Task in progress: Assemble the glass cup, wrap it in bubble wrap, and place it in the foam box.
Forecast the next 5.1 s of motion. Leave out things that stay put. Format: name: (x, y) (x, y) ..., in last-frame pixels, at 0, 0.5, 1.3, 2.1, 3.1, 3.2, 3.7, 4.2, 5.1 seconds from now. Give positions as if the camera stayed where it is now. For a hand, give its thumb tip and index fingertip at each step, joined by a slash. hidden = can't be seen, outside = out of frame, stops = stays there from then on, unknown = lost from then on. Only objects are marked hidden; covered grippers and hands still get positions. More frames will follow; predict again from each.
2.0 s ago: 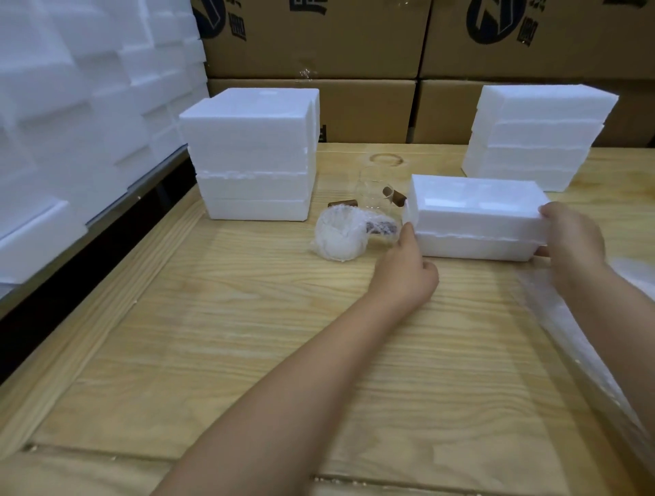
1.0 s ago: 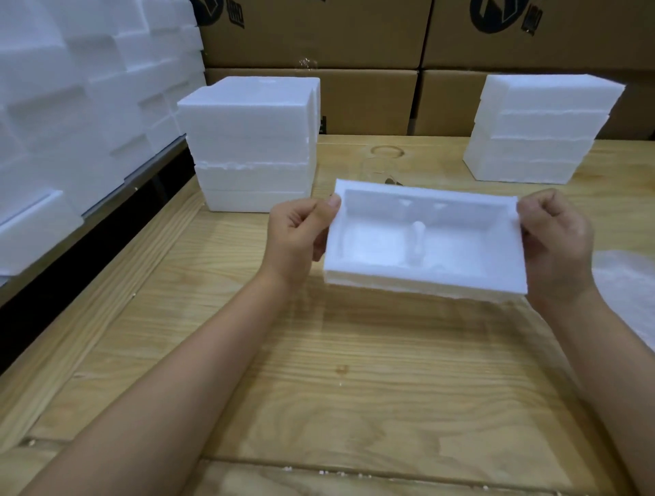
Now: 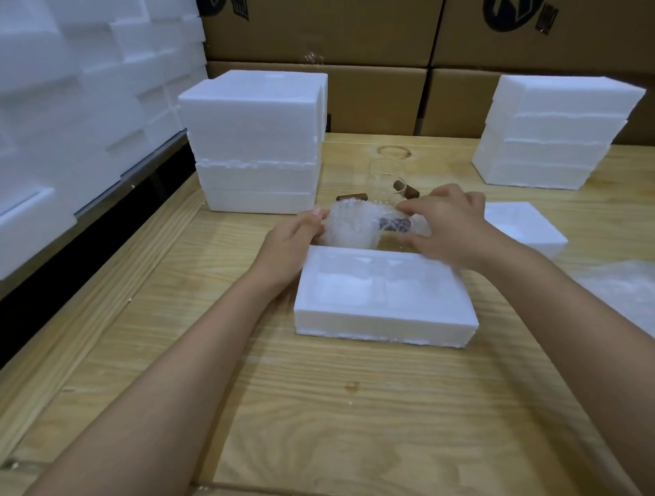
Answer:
white foam box half: (384, 294) (384, 294) (384, 294) (384, 294) (384, 294) (384, 294) (384, 294) (384, 294) (394, 312)
white foam box half: (512, 226) (512, 226) (512, 226) (497, 230) (377, 154) (372, 162) (400, 243) (394, 251) (395, 249)
bubble-wrapped glass cup: (356, 224) (358, 203) (349, 263) (353, 261) (353, 261) (353, 261) hidden hidden hidden
left hand: (317, 210)/(333, 213) (325, 198)/(321, 174) (318, 270)/(329, 236) (322, 309)/(343, 216) (281, 191)/(296, 193) (281, 186)/(283, 185) (309, 250)/(319, 199) (314, 243)/(324, 223) (335, 320)/(319, 200)
right hand: (394, 227)/(392, 204) (400, 199)/(393, 200) (393, 271)/(385, 250) (411, 226)/(439, 238) (460, 159)/(430, 148) (462, 166)/(460, 133) (470, 213)/(458, 196) (455, 219)/(440, 231) (434, 313)/(457, 219)

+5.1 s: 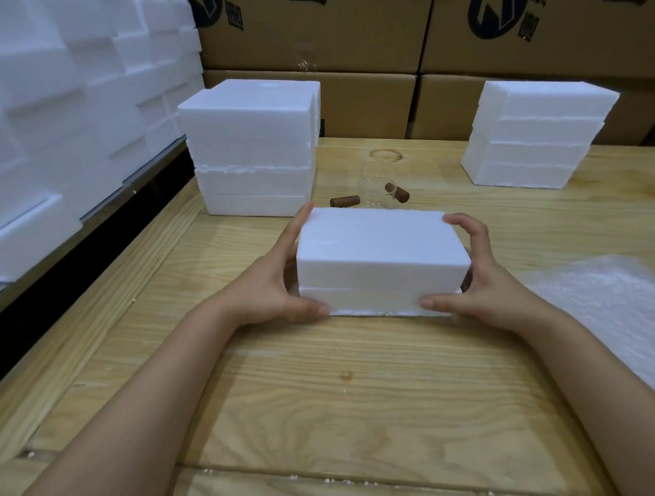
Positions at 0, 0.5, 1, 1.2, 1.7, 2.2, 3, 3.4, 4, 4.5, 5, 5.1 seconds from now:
white foam box half: (380, 301) (377, 272) (291, 293) (242, 282) (237, 242) stops
white foam box half: (382, 245) (380, 226) (298, 240) (253, 231) (241, 200) stops
glass cup with wooden handle: (380, 197) (380, 197) (380, 197) (380, 197) (380, 197) (380, 197) (378, 202) (383, 216) (369, 220) (367, 216) (367, 223) (371, 226)
left hand: (329, 314)/(312, 202) (317, 270)/(313, 202) (236, 289)/(248, 212) (189, 209)/(208, 205) (177, 187)/(182, 180) (158, 161)/(159, 156) (359, 223)/(366, 223) (342, 203)/(339, 221) (392, 236)/(366, 204) (396, 241)/(353, 189) (389, 248)/(357, 200) (390, 250)/(360, 201)
right hand: (422, 306)/(442, 217) (433, 260)/(437, 209) (332, 303)/(368, 222) (283, 291)/(317, 211) (266, 242)/(301, 177) (313, 237)/(363, 181) (375, 197)/(371, 191) (392, 204)/(390, 208) (428, 188)/(411, 192) (426, 202)/(427, 213) (408, 193)/(410, 209) (401, 193)/(397, 215)

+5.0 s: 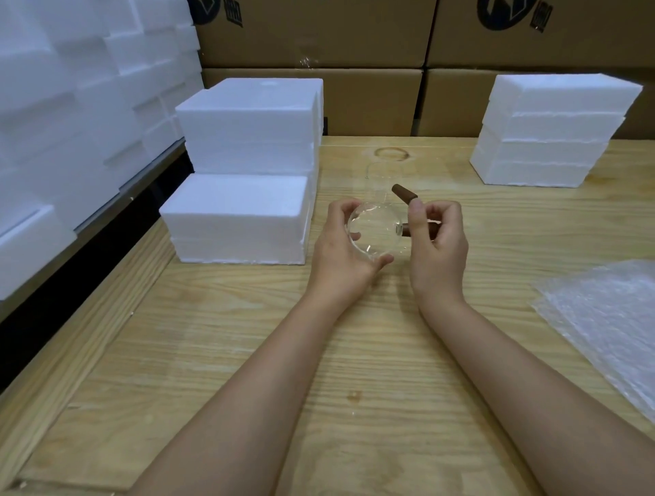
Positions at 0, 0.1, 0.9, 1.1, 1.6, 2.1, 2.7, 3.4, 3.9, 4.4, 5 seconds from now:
glass cup with wooden handle: (375, 230) (378, 233) (374, 233) (373, 230) (373, 229) (382, 235) (381, 232) (380, 217) (385, 224) (384, 227) (373, 222)
left hand: (397, 255)/(363, 205) (399, 257)/(366, 207) (376, 250)/(363, 206) (382, 253)/(360, 208) (398, 258)/(362, 210) (402, 260)/(373, 214) (401, 261)/(368, 211) (412, 258)/(358, 174) (413, 250)/(384, 184) (414, 253)/(390, 194) (396, 250)/(370, 198)
right hand: (418, 198)/(420, 215) (410, 198)/(406, 221) (347, 246)/(388, 219) (358, 262)/(386, 217) (388, 215)/(400, 225) (368, 203)/(411, 229) (384, 263)/(400, 231) (423, 196)/(420, 203) (415, 188)/(409, 213) (368, 196)/(395, 220) (369, 250)/(389, 220)

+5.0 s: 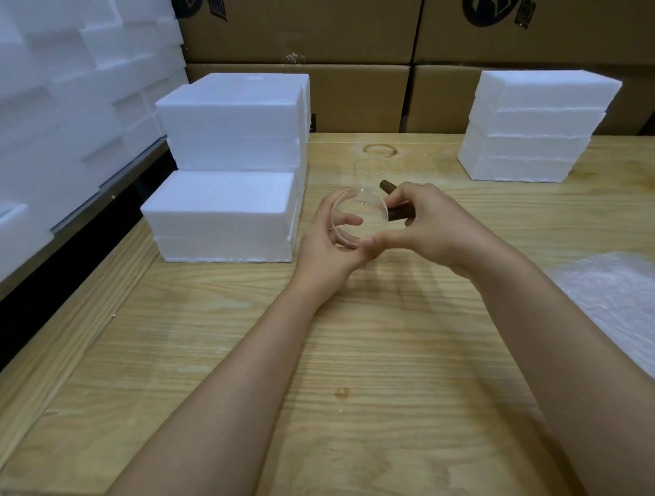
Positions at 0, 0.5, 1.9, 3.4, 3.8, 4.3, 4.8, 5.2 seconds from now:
glass cup with wooden handle: (360, 218) (364, 220) (371, 227) (375, 199) (370, 197) (373, 197) (366, 202) (378, 207)
left hand: (384, 246)/(357, 194) (393, 246)/(363, 193) (405, 257)/(377, 190) (326, 195)/(342, 187) (362, 220)/(356, 198) (369, 219)/(349, 188) (365, 207)/(366, 194) (371, 224)/(360, 192)
right hand: (356, 246)/(376, 215) (373, 191)/(386, 219) (426, 202)/(409, 210) (390, 203)/(390, 211) (391, 206)/(382, 205) (382, 199)/(394, 191) (396, 198)/(377, 189) (375, 202)/(385, 193)

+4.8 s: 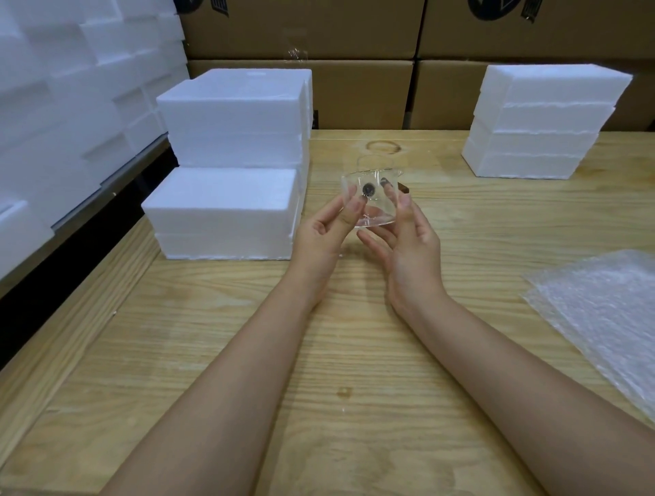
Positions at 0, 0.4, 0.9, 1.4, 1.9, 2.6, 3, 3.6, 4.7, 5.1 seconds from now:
glass cup with wooden handle: (369, 198) (381, 203) (385, 200) (379, 198) (387, 199) (378, 203) (374, 203) (356, 210) (368, 218) (354, 219)
left hand: (368, 203)/(369, 190) (375, 221)/(363, 188) (363, 206)/(388, 212) (369, 208)/(364, 203) (378, 204)/(366, 195) (377, 218)/(358, 193) (358, 201)/(349, 186) (358, 202)/(354, 201) (369, 212)/(360, 205) (347, 195)/(368, 203)
right hand: (399, 194)/(380, 185) (378, 198)/(389, 189) (405, 190)/(389, 192) (393, 187)/(406, 179) (405, 187)/(385, 195) (392, 189)/(390, 190) (396, 190)/(375, 198) (452, 183)/(410, 190) (401, 187)/(410, 205) (360, 211)/(368, 203)

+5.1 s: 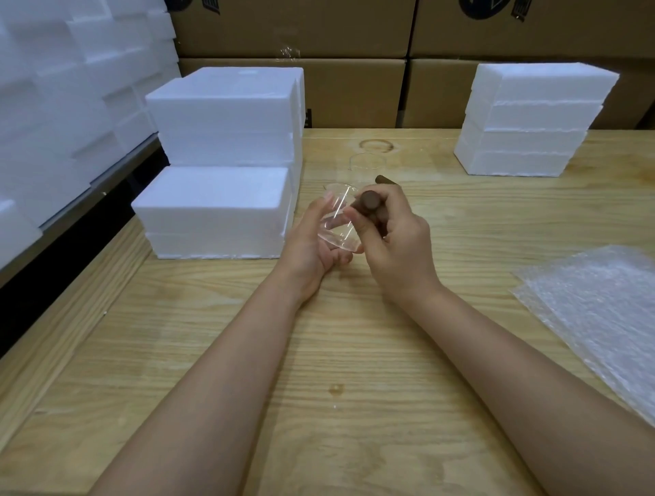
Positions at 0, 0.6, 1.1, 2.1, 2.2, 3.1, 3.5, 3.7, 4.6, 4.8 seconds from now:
glass cup with wooden handle: (345, 217) (343, 217) (339, 215) (353, 212) (353, 212) (344, 213) (342, 213) (340, 212) (359, 218) (366, 216)
left hand: (338, 193)/(359, 201) (336, 193)/(349, 200) (331, 191)/(345, 200) (382, 238)/(337, 188) (381, 237)/(336, 187) (337, 209)/(356, 196) (338, 202)/(351, 195) (344, 207)/(341, 192) (382, 236)/(354, 184) (383, 248)/(360, 185)
right hand: (351, 209)/(359, 201) (349, 202)/(353, 208) (363, 201)/(341, 195) (414, 200)/(391, 208) (412, 198)/(391, 209) (346, 217)/(343, 188) (331, 220)/(351, 193) (351, 201)/(370, 190) (398, 197)/(388, 219) (401, 204)/(398, 223)

